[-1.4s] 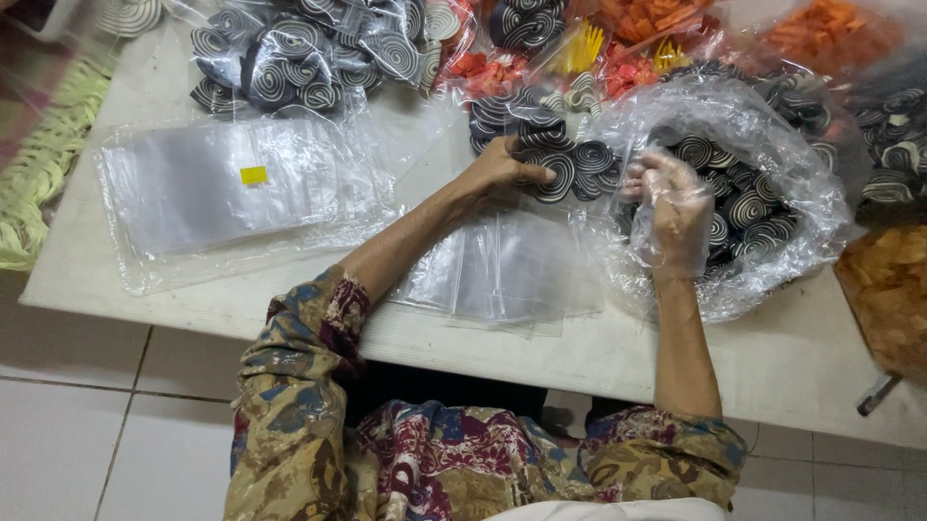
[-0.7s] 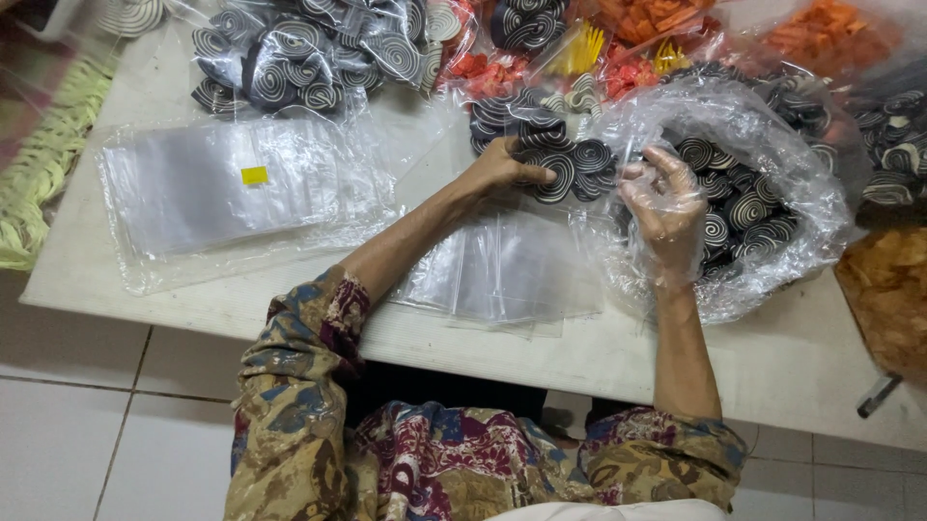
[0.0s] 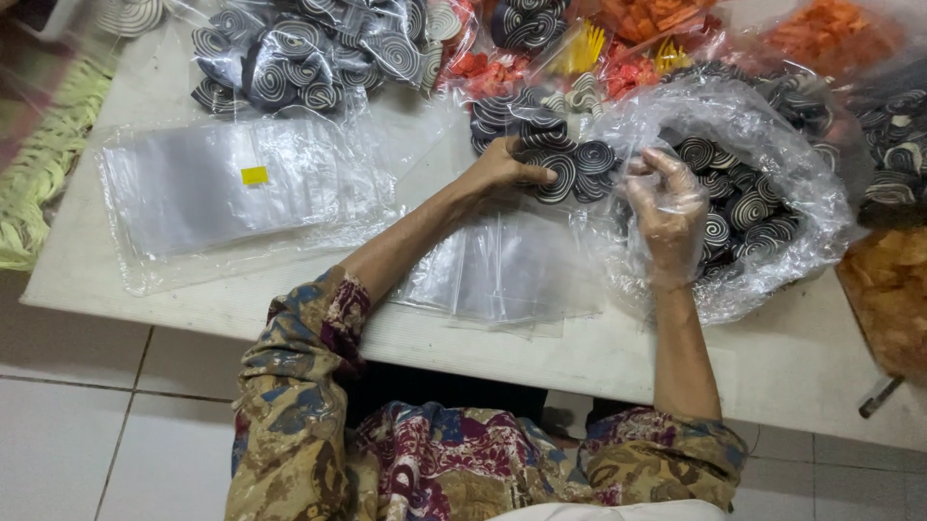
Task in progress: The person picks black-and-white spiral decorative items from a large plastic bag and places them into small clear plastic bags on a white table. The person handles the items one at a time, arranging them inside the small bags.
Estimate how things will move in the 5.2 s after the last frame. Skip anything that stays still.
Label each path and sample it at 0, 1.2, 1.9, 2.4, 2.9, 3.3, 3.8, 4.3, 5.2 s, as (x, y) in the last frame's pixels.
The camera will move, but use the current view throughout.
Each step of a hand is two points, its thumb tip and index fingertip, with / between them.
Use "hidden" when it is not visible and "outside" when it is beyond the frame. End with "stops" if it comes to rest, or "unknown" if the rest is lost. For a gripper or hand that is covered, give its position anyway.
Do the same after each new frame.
right hand: (625, 184)/(638, 151) (636, 173)/(654, 142) (621, 187)/(648, 139) (623, 184)/(625, 156) (624, 189)/(614, 173) (624, 185)/(613, 177) (604, 187)/(609, 187) (609, 198)/(619, 179) (603, 195)/(609, 178)

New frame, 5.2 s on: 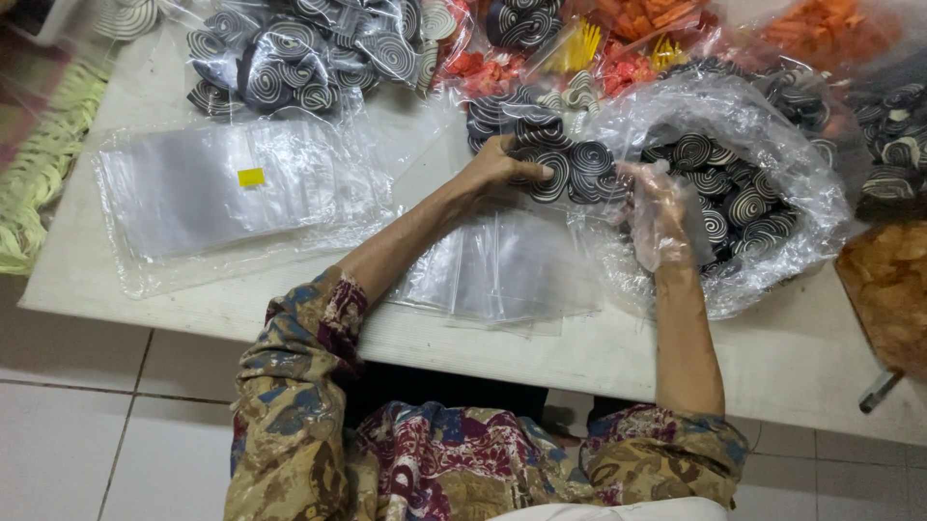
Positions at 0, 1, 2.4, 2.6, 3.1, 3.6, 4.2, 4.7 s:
right hand: (600, 192)/(606, 175) (604, 219)/(606, 186) (604, 195)/(605, 186) (600, 195)/(601, 188) (600, 194)/(601, 190) (608, 189)/(608, 187) (599, 196)/(602, 189) (600, 183)/(609, 174)

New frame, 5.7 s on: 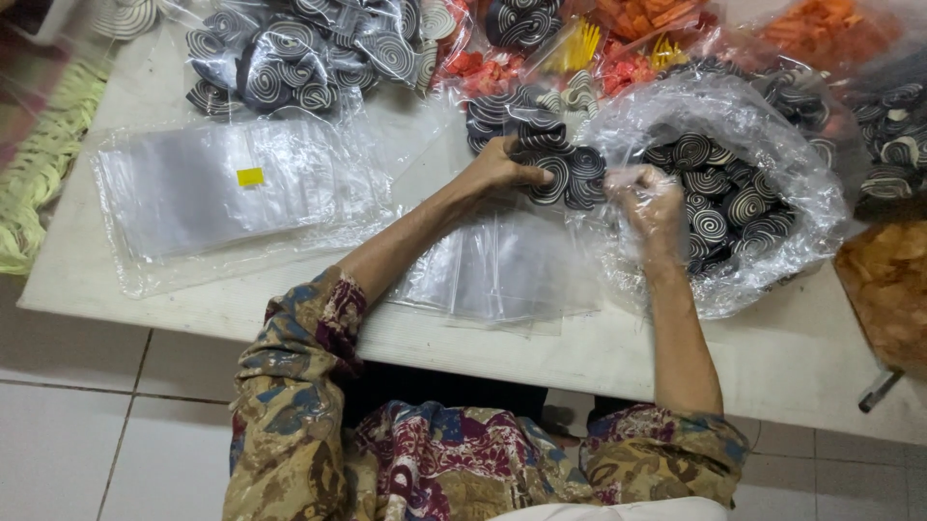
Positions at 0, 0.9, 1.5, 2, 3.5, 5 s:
left hand: (557, 180)/(549, 159) (557, 183)/(555, 160) (550, 159)/(545, 141) (551, 163)/(545, 144) (564, 188)/(559, 169) (560, 178)/(556, 159)
right hand: (601, 184)/(607, 187) (609, 183)/(609, 188) (630, 198)/(629, 165) (616, 213)/(616, 187) (601, 206)/(608, 185) (620, 191)/(628, 183)

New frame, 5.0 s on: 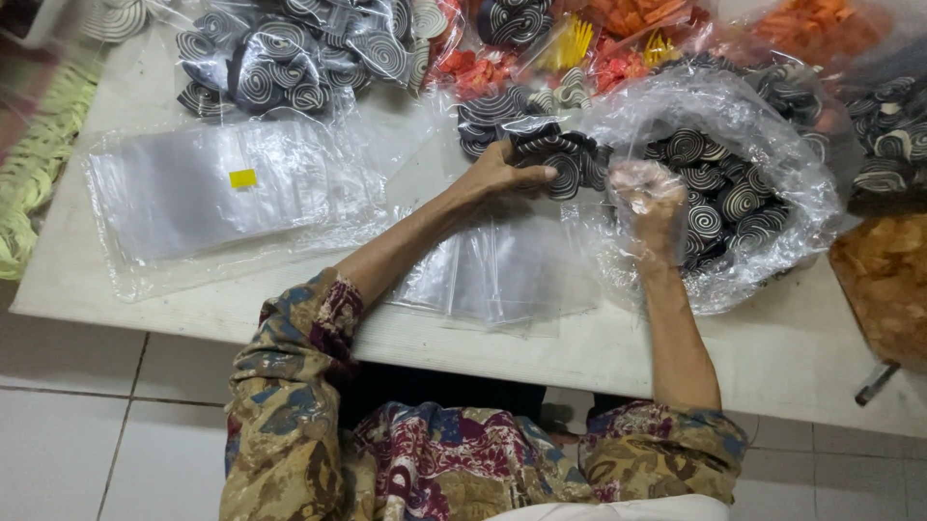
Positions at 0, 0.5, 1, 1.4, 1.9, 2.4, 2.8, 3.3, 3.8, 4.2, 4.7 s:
small clear bag of black-and-white spirals: (561, 164) (560, 167) (558, 172) (558, 173) (558, 180) (558, 184) (558, 185) (557, 182) stops
right hand: (616, 188)/(624, 180) (619, 205)/(614, 188) (602, 194)/(603, 173) (609, 179)/(609, 171) (622, 190)/(616, 189) (614, 181)/(616, 173) (610, 182)/(614, 174) (617, 186)/(603, 181) (648, 167)/(619, 164) (620, 168)/(610, 171) (610, 172)/(609, 176)

